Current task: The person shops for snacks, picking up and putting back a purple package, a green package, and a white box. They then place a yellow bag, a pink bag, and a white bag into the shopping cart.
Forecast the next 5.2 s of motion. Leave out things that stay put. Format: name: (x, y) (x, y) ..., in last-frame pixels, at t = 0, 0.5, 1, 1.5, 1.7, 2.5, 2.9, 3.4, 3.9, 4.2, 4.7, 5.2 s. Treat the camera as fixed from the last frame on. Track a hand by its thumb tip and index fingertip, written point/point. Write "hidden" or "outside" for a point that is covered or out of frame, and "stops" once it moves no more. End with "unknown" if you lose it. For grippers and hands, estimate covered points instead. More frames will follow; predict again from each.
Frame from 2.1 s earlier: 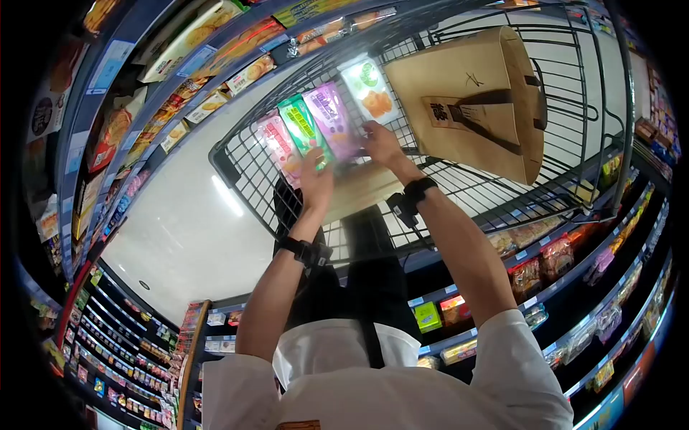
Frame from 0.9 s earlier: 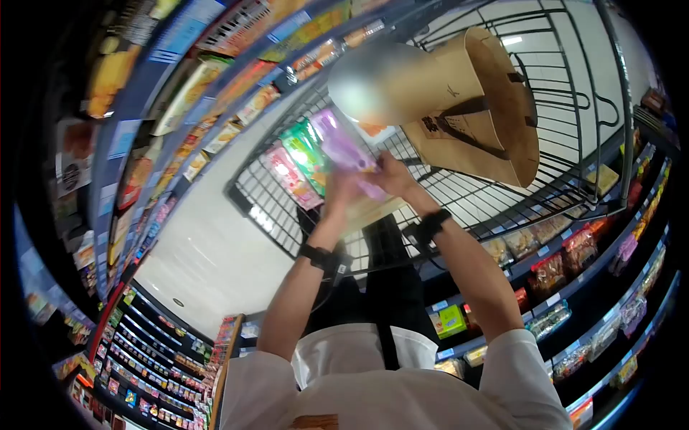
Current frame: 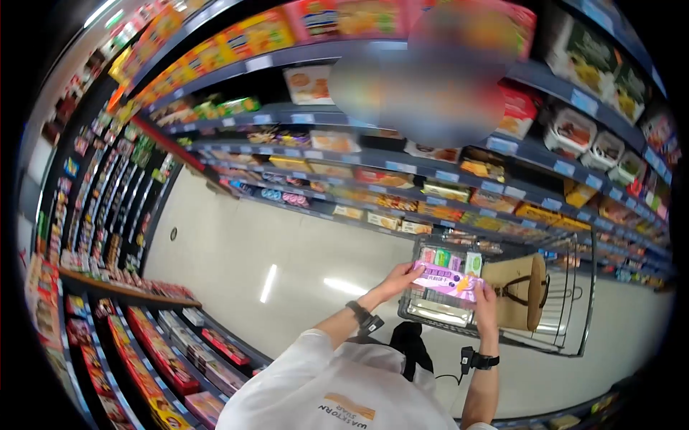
purple snack package: (447, 282) (335, 291) (360, 304) (427, 311) (419, 311) (368, 301) (335, 286) (309, 280) (279, 288) (262, 292) (244, 288) (237, 284)
wire shopping cart: (495, 290) (495, 290) (495, 290) (495, 290) (488, 295) (450, 297) (427, 294) (395, 295) (363, 297) (344, 295) (316, 290) (303, 283)
left hand: (423, 268)/(428, 269) (300, 284)/(311, 282) (341, 299)/(344, 292) (414, 300)/(423, 290) (401, 281)/(412, 275) (358, 274)/(371, 276) (332, 255)/(347, 254) (307, 244)/(321, 246) (275, 254)/(288, 255) (255, 257)/(269, 258) (236, 253)/(247, 252) (226, 249)/(238, 247)
right hand: (479, 284)/(472, 279) (361, 293)/(362, 283) (380, 307)/(385, 295) (433, 323)/(438, 319) (422, 320)/(428, 319) (366, 311)/(371, 314) (329, 295)/(337, 300) (302, 287)/(308, 292) (271, 295)/(278, 299) (255, 299)/(263, 303) (237, 294)/(244, 298) (232, 289)/(237, 293)

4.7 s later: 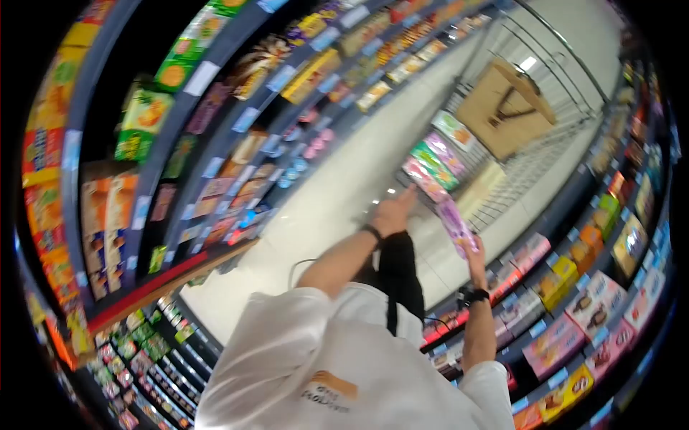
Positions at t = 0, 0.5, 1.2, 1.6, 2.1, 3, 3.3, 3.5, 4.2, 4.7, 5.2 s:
purple snack package: (456, 226) (447, 236) (255, 165) (203, 149) (213, 132) (212, 125) stops
wire shopping cart: (492, 134) (483, 141) (473, 130) stops
left hand: (402, 216)/(413, 193) (392, 229)/(401, 203) (235, 188)/(230, 180) (191, 172)/(185, 170) (204, 150)/(201, 154) (200, 143)/(200, 140) (197, 159)/(194, 154) (252, 157)/(252, 153) (406, 197)/(408, 192) (417, 173)/(415, 158) (436, 169)/(430, 156)
right hand: (464, 240)/(467, 236) (455, 246)/(457, 243) (270, 160)/(272, 141) (205, 140)/(211, 119) (217, 124)/(224, 113) (214, 128)/(224, 113) (234, 137)/(236, 116) (300, 161)/(306, 147) (437, 211)/(438, 208) (444, 187)/(450, 185) (452, 185)/(458, 188)

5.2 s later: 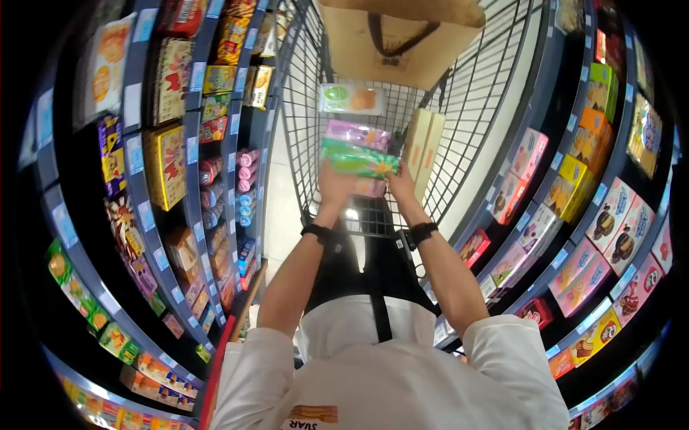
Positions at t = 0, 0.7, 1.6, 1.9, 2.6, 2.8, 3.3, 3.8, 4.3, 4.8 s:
green snack package: (361, 161) (247, 296) (172, 331) (167, 315) (166, 310) stops
left hand: (354, 173)/(338, 158) (253, 329)/(230, 319) (185, 340)/(180, 336) (174, 329)/(177, 323) (176, 322)/(176, 317) (184, 339)/(179, 335) (261, 315)/(266, 311) (319, 292)/(320, 282) (340, 195)/(333, 183) (343, 182)/(326, 170)
right hand: (386, 172)/(399, 163) (266, 285)/(267, 260) (175, 341)/(162, 329) (164, 319)/(157, 305) (167, 316)/(158, 302) (176, 320)/(167, 307) (289, 298)/(287, 285) (371, 255)/(372, 240) (381, 190)/(389, 183) (372, 189)/(376, 182)

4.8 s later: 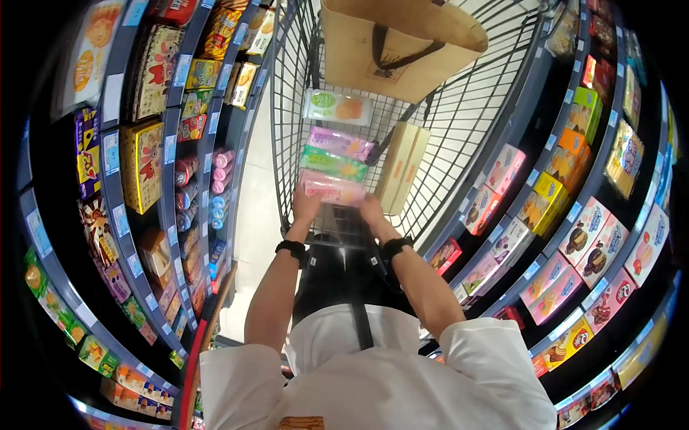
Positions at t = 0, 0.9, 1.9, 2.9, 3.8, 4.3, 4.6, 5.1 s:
pink snack package: (333, 190) (255, 310) (255, 349) (188, 351) (158, 338) (156, 331) (153, 330) (147, 328)
left hand: (324, 192)/(307, 179) (242, 344)/(234, 341) (266, 380)/(247, 369) (201, 368)/(192, 364) (167, 354)/(164, 351) (161, 354)/(159, 349) (164, 352)/(160, 350) (190, 349)/(194, 347)
right hand: (353, 201)/(356, 194) (289, 280)/(285, 262) (265, 342)/(258, 325) (188, 360)/(180, 351) (156, 352)/(152, 342) (153, 338)/(150, 331) (156, 343)/(149, 333) (218, 322)/(215, 313)

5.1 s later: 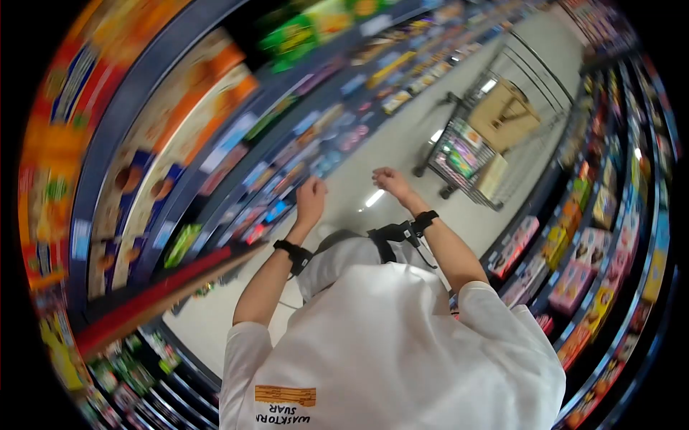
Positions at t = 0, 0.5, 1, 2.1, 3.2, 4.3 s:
purple snack package: (462, 145) (462, 145) (462, 145) (472, 150) (466, 185) (339, 105)
left hand: (321, 182)/(322, 187) (455, 184)/(448, 190) (486, 160)/(484, 157) (472, 143)/(463, 133) (453, 195)/(446, 188) (328, 137)/(308, 128)
right hand: (378, 178)/(374, 173) (484, 212)/(481, 210) (506, 179)/(502, 178) (480, 155)/(479, 160) (489, 190)/(485, 178) (375, 100)/(372, 89)

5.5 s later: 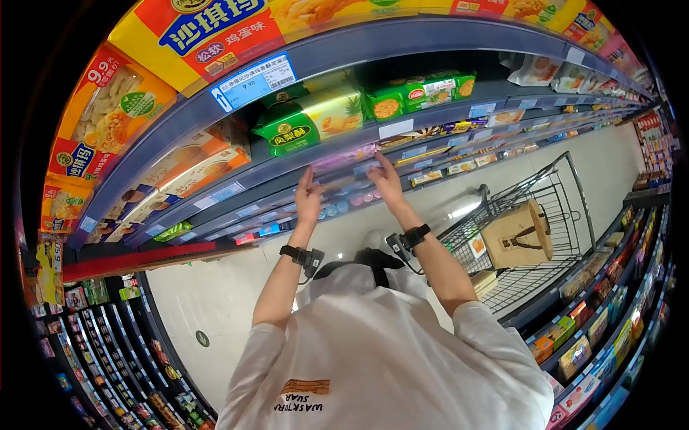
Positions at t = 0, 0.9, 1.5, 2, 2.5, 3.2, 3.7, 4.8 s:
green snack package: (451, 264) (451, 264) (451, 264) (451, 264) (451, 263) (471, 267) (501, 290) (290, 281)
left hand: (321, 186)/(312, 168) (405, 303)/(406, 302) (451, 305)/(450, 303) (472, 273)/(469, 268) (454, 260)/(455, 249) (479, 264)/(481, 248) (498, 296)/(499, 283) (269, 311)/(255, 303)
right hand: (369, 174)/(376, 154) (427, 313)/(425, 306) (472, 323)/(469, 318) (482, 297)/(479, 295) (460, 281)/(460, 279) (479, 279)/(480, 280) (514, 314)/(521, 306) (313, 306)/(318, 290)

